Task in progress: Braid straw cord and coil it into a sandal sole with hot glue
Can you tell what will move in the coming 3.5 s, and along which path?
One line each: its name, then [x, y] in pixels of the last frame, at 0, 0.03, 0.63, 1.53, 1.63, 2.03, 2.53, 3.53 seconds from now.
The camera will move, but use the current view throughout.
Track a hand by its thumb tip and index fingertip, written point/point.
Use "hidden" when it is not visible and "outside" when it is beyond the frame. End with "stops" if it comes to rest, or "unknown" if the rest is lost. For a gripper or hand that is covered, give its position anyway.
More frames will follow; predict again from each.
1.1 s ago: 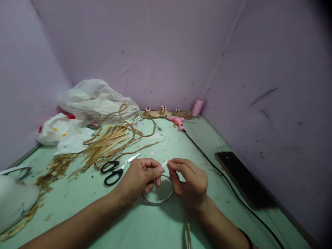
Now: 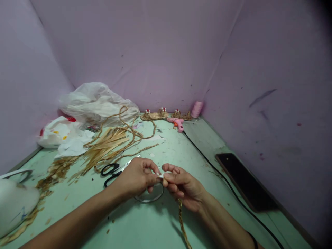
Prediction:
white tape roll: [149, 190] [149, 190] [150, 178] hidden hidden hidden [157, 182] hidden
short braided straw cord: [181, 214] [180, 213] [181, 208] [186, 217] [189, 218] [200, 223] [182, 217] [178, 218]
left hand: [164, 180]/[161, 176] [164, 180]/[162, 174] [164, 173]/[161, 177] [166, 176]/[166, 177] [165, 176]/[163, 181] [163, 171]/[165, 169] [164, 170]/[163, 171] [161, 171]/[158, 176]
right hand: [164, 175]/[166, 168] [164, 175]/[166, 169] [163, 168]/[165, 170] [161, 171]/[168, 184] [160, 173]/[162, 185] [160, 172]/[161, 179] [161, 170]/[161, 181] [154, 176]/[159, 178]

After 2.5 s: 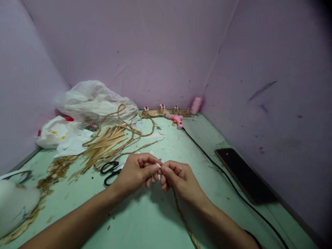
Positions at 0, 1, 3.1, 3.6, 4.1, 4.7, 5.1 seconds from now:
white tape roll: [154, 178] hidden [50, 128] [55, 131] stops
short braided straw cord: [181, 213] [177, 214] hidden [186, 211] [179, 201] [165, 187] [187, 210]
left hand: [162, 167]/[161, 168] [159, 168]/[157, 173] [64, 134]/[68, 130] [128, 135]/[131, 132] [159, 166]/[160, 168] [159, 169]/[159, 174] [157, 160]/[155, 163]
right hand: [159, 167]/[160, 178] [153, 174]/[158, 175] unknown

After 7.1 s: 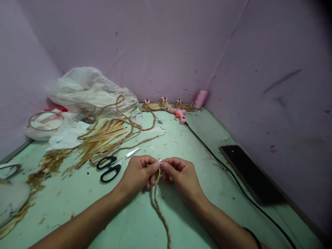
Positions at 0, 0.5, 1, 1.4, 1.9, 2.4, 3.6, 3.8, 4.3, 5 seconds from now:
short braided straw cord: [157, 206] [161, 207] [166, 207] [167, 206] stops
left hand: [163, 164]/[160, 173] [161, 164]/[157, 164] [161, 165]/[162, 170] [162, 165]/[162, 170] [161, 165]/[162, 170] [160, 166]/[162, 175] [161, 166]/[162, 169] [161, 167]/[163, 171] [161, 168]/[163, 175] [159, 166]/[161, 170]

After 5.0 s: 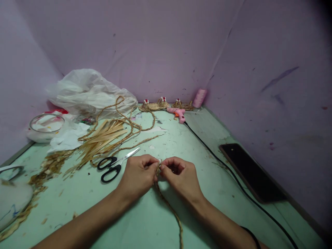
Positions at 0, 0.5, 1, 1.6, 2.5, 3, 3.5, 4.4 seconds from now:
short braided straw cord: [170, 205] [170, 207] [162, 205] [150, 214] [145, 214] [155, 210] [156, 213] [168, 196]
left hand: [159, 165]/[161, 170] [159, 166]/[160, 170] [163, 162]/[158, 166] [155, 179]/[156, 180] [160, 177]/[158, 178] [160, 166]/[156, 166] [166, 168]/[160, 168] [159, 159]/[155, 162]
right hand: [161, 167]/[161, 169] [163, 166]/[161, 170] [167, 160]/[167, 165] [162, 167]/[164, 173] [167, 155]/[172, 163] [168, 156]/[173, 163] [170, 156]/[170, 159] [151, 172]/[156, 165]

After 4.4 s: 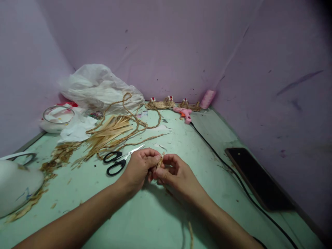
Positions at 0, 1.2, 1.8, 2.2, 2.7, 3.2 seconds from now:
short braided straw cord: [171, 194] [194, 201] [162, 161] [166, 158] [174, 135] [195, 190]
left hand: [164, 157]/[160, 160] [164, 159]/[162, 159] [133, 132]/[127, 142] [129, 130]/[118, 142] [145, 138]/[133, 151] [148, 155]/[130, 172]
right hand: [155, 169]/[161, 162] [164, 167]/[166, 171] [165, 163]/[160, 168] [171, 160]/[164, 164] [234, 137]/[211, 127] [190, 147]/[187, 148]

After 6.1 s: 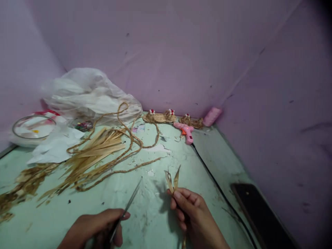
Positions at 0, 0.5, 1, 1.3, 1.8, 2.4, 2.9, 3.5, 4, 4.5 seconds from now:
short braided straw cord: [179, 211] outside outside outside outside outside outside [192, 241] outside outside
black-handled scissors: hidden outside outside outside [91, 226] [51, 176] [33, 208] [57, 175] [57, 175] [38, 171]
right hand: [172, 190]/[170, 200] [159, 231]/[162, 237] [147, 246]/[151, 248] [152, 240]/[154, 245] [160, 225]/[159, 210] [156, 220]/[160, 219] outside/[150, 235] [195, 178]/[191, 177] [130, 223]/[128, 230] [149, 209]/[153, 206]

